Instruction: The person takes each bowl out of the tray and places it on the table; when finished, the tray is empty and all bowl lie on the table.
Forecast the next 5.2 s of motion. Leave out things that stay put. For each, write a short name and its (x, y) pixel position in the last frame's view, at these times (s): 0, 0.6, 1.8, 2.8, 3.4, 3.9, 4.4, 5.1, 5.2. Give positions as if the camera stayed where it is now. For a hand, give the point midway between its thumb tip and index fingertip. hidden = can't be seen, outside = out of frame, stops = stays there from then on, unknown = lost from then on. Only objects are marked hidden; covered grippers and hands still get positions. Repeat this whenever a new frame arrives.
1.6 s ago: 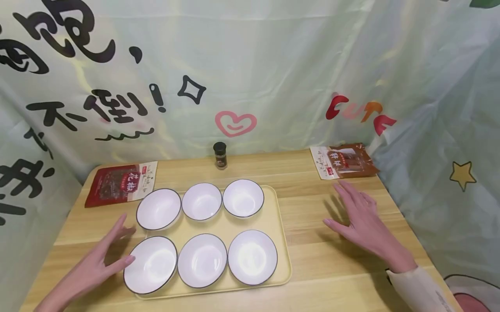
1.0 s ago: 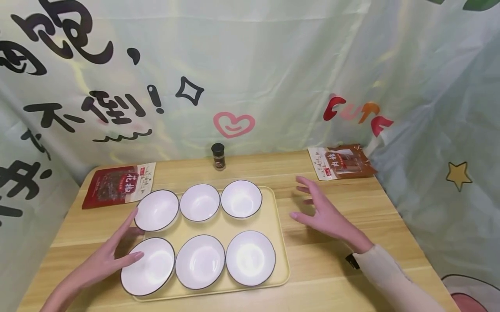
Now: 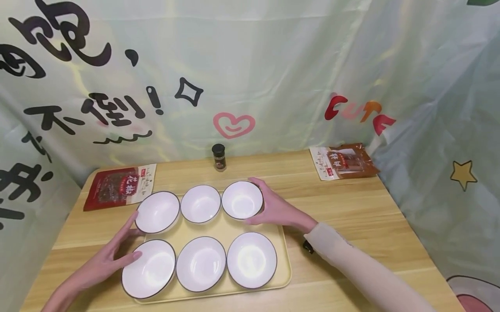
white bowl with black rim: (242, 200) (242, 200) (258, 194) (290, 189) (298, 191) stops
right hand: (250, 200) (246, 200) (264, 195) (296, 189) (304, 191) (301, 191) (300, 193) (305, 189) (306, 189)

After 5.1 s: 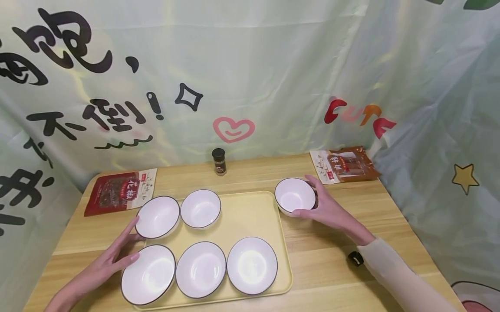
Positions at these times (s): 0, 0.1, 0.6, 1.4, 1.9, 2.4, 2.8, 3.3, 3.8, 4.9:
white bowl with black rim: (252, 265) (252, 265) (252, 265) (252, 265) (252, 265) (252, 265) (252, 265) (253, 264) (257, 255) (289, 215)
right hand: (305, 193) (307, 193) (312, 192) (286, 225) (267, 251) (258, 266) (257, 267) (257, 266) (262, 257) (292, 216)

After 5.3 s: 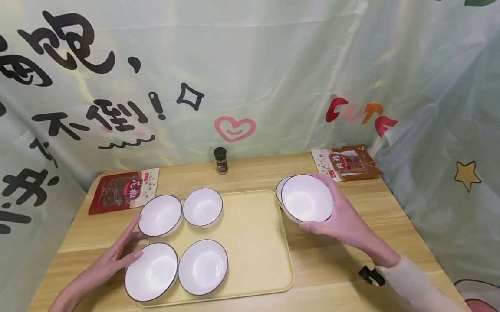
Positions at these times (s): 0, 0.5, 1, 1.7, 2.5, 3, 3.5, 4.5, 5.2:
white bowl with black rim: (307, 199) (329, 188) (341, 187) (341, 192) (337, 194) stops
right hand: (312, 199) (335, 186) (348, 186) (348, 190) (344, 192) (346, 192) (350, 182) (301, 176) (250, 191)

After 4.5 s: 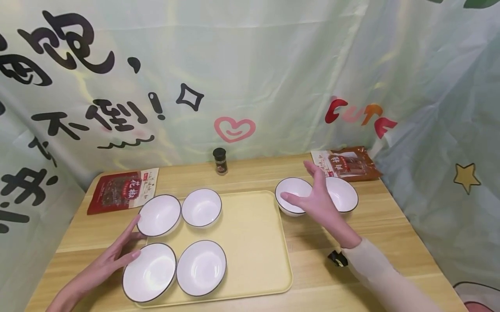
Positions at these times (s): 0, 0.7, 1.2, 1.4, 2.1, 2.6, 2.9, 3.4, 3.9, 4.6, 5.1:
white bowl with black rim: (202, 208) (202, 208) (202, 208) (202, 208) (201, 208) (202, 208) (203, 209) (211, 204) (225, 199) (254, 192) (278, 183)
right hand: (301, 177) (249, 191) (220, 203) (213, 206) (205, 208) (206, 209) (207, 210) (216, 205) (230, 200) (258, 192) (282, 183)

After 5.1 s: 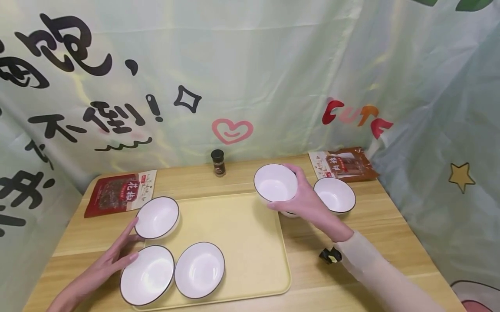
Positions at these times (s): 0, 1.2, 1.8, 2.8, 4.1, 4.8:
white bowl with black rim: (276, 184) (333, 177) (362, 175) (377, 186) (373, 193) (373, 194)
right hand: (280, 184) (339, 174) (369, 174) (387, 185) (382, 192) (388, 183)

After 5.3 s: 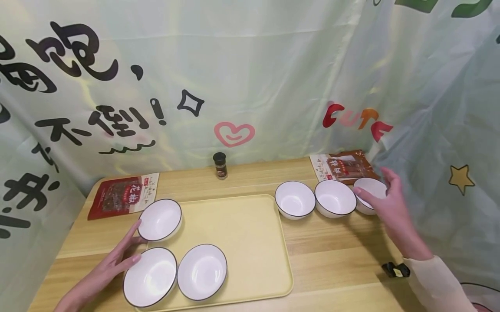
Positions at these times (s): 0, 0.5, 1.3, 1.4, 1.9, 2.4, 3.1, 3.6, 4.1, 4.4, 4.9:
white bowl with black rim: (202, 272) (202, 272) (202, 272) (202, 272) (202, 272) (202, 272) (201, 272) (202, 272) (206, 272) (211, 270) (219, 259)
right hand: (375, 177) (338, 180) (275, 206) (268, 211) (238, 230) (217, 253) (206, 271) (206, 275) (209, 274) (214, 271) (223, 262)

